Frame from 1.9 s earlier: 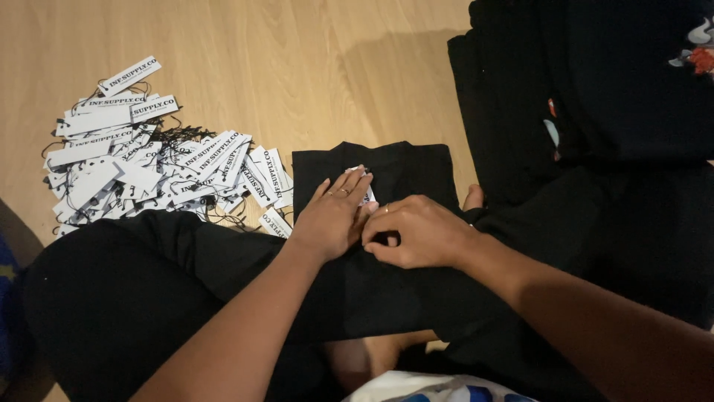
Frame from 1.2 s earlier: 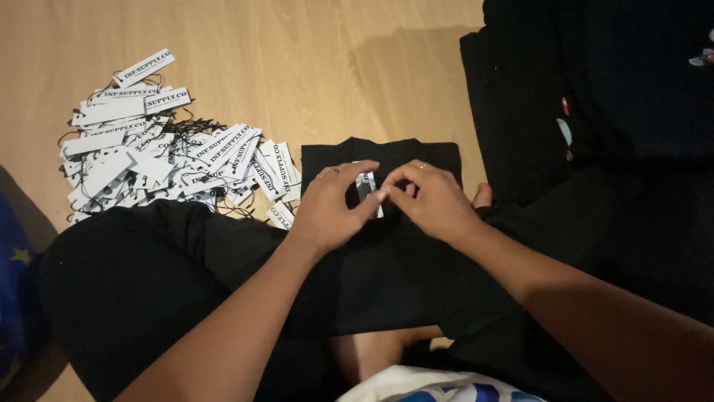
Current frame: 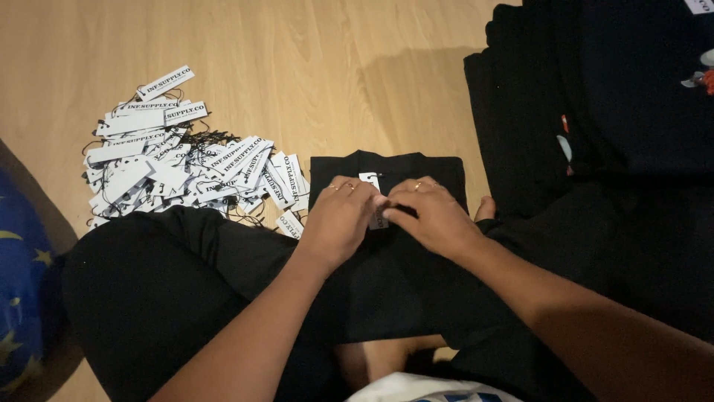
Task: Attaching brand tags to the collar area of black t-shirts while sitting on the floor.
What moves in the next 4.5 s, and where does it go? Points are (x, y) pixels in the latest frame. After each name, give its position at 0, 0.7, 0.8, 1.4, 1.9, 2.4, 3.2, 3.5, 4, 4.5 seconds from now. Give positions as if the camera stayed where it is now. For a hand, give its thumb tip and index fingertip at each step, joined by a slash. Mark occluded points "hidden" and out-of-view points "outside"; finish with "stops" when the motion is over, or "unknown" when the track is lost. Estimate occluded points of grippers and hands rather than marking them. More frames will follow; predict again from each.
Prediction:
white brand tag with black string: (374, 200) (374, 202) (374, 202) (374, 203) (377, 192) (373, 191) (367, 184) (363, 185) (359, 183) (357, 186)
left hand: (381, 198)/(375, 204) (345, 184)/(343, 194) (356, 186)/(352, 195) (357, 186)/(349, 197) (387, 210)/(390, 194) (382, 209)/(388, 203) (380, 221)/(393, 203) stops
right hand: (390, 215)/(389, 211) (406, 198)/(404, 193) (403, 204)/(400, 194) (395, 197)/(394, 195) (427, 187)/(426, 177) (402, 194)/(397, 191) (400, 212)/(412, 216) (400, 218)/(405, 192) (404, 214)/(404, 208) (404, 221)/(405, 207)

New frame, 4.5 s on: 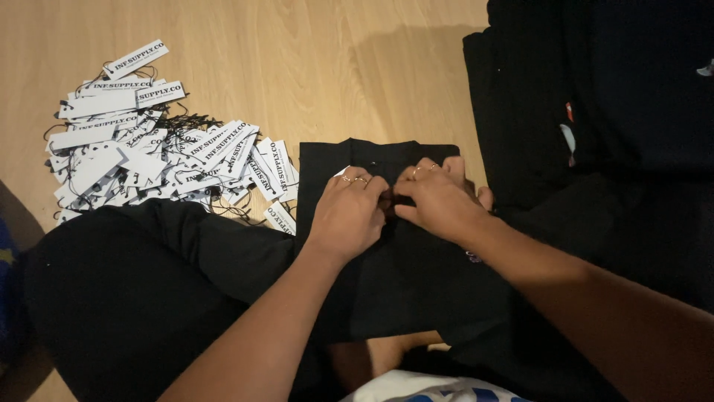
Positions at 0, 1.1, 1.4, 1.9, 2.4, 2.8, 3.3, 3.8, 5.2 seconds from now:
white brand tag with black string: (347, 175) (355, 178) (352, 178) (350, 175) (346, 175) (350, 184) (352, 186) (354, 189) (348, 191)
left hand: (377, 211)/(383, 192) (375, 215)/(378, 199) (374, 211)/(389, 193) (381, 201)/(387, 175) (370, 189)/(363, 170) (360, 178)/(342, 151) (357, 172)/(347, 152) (370, 211)/(358, 162) (293, 174)/(290, 178)
right hand: (396, 212)/(398, 197) (402, 213)/(405, 207) (394, 213)/(405, 207) (400, 209)/(406, 208) (398, 202)/(408, 195) (401, 180)/(420, 149) (399, 171)/(429, 147) (400, 216)/(403, 168) (456, 156)/(454, 174)

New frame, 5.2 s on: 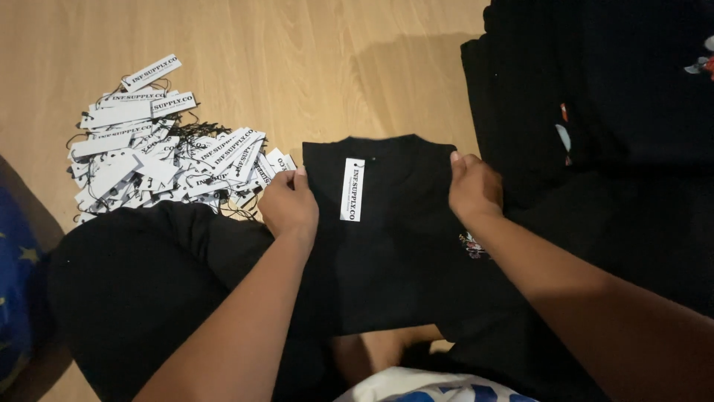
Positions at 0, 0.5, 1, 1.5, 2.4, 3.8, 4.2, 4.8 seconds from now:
white brand tag with black string: (353, 190) (353, 190) (355, 178) (359, 192) (373, 184) (372, 176) (370, 178) (367, 185)
left hand: (299, 174)/(296, 178) (305, 167)/(291, 160) (367, 195)/(357, 171) (358, 204)/(355, 176) (358, 214)/(373, 175) (367, 210)/(375, 195) (363, 209)/(372, 196) (362, 203)/(365, 184)
right hand: (456, 156)/(456, 173) (452, 165)/(462, 157) (376, 204)/(370, 173) (382, 189)/(377, 192) (397, 198)/(398, 200) (398, 211)/(394, 202) (395, 208)/(397, 204) (395, 205)/(396, 204)

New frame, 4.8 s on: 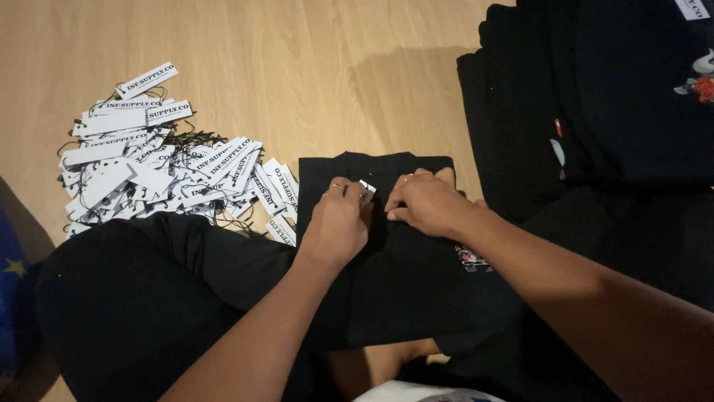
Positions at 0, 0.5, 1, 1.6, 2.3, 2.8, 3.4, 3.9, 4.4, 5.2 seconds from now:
left hand: (360, 215)/(362, 195) (363, 223)/(376, 204) (355, 219)/(368, 215) (356, 218)/(370, 211) (355, 219)/(368, 210) (357, 218)/(369, 207) (361, 219)/(370, 208) (360, 219)/(371, 207) (362, 217)/(375, 207) (348, 201)/(341, 177)
right hand: (393, 216)/(394, 215) (401, 213)/(396, 218) (393, 201)/(389, 200) (383, 199)/(384, 196) (387, 201)/(388, 192) (385, 208)/(391, 215) (393, 216)/(396, 214) (394, 234)/(392, 216) (389, 227)/(398, 215) (403, 214)/(412, 176)

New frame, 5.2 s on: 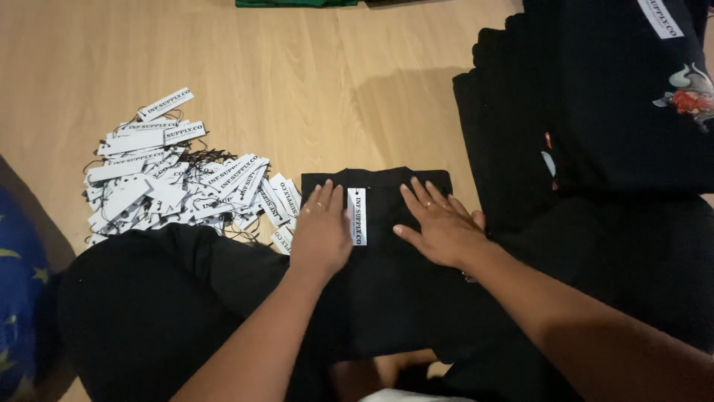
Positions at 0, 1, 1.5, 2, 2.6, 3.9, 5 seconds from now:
left hand: (346, 211)/(340, 189) (366, 229)/(350, 194) (368, 229)/(352, 197) (358, 227)/(351, 195) (367, 230)/(357, 198) stops
right hand: (398, 223)/(407, 187) (401, 236)/(392, 206) (383, 232)/(381, 202) (385, 224)/(392, 201) (394, 229)/(394, 208) (391, 218)/(395, 218) (389, 230)/(392, 224)

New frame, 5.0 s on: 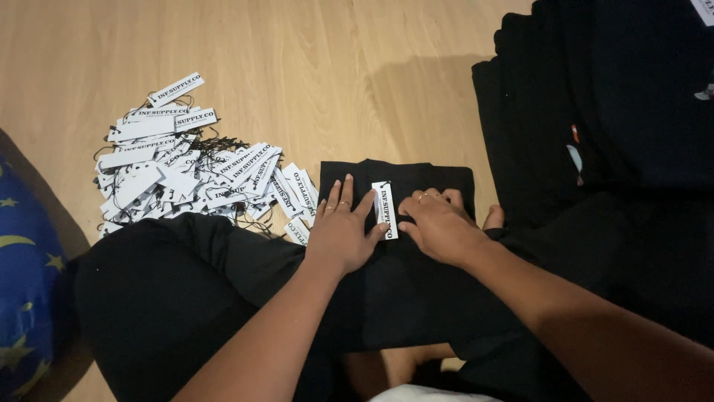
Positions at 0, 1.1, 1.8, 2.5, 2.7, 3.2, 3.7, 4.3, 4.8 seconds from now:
folded black t-shirt with small chest graphic: (398, 259) (398, 259) (398, 259) (395, 254) (398, 256) (385, 253) (387, 251) stops
white brand tag with black string: (385, 210) (385, 214) (377, 210) (377, 210) (375, 214) (368, 209) stops
left hand: (384, 224)/(369, 194) (382, 229)/(372, 195) (371, 206)/(356, 182) (325, 194)/(302, 183) (331, 190)/(319, 192) (303, 190)/(288, 181) (320, 202)/(299, 197) (333, 202)/(302, 189) (338, 200)/(304, 185)
right hand: (405, 225)/(408, 219) (410, 219)/(416, 212) (406, 203)/(416, 175) (444, 190)/(471, 170) (442, 194)/(460, 182) (461, 181)/(470, 160) (444, 208)/(457, 196) (443, 182)/(452, 183) (443, 193)/(459, 186)

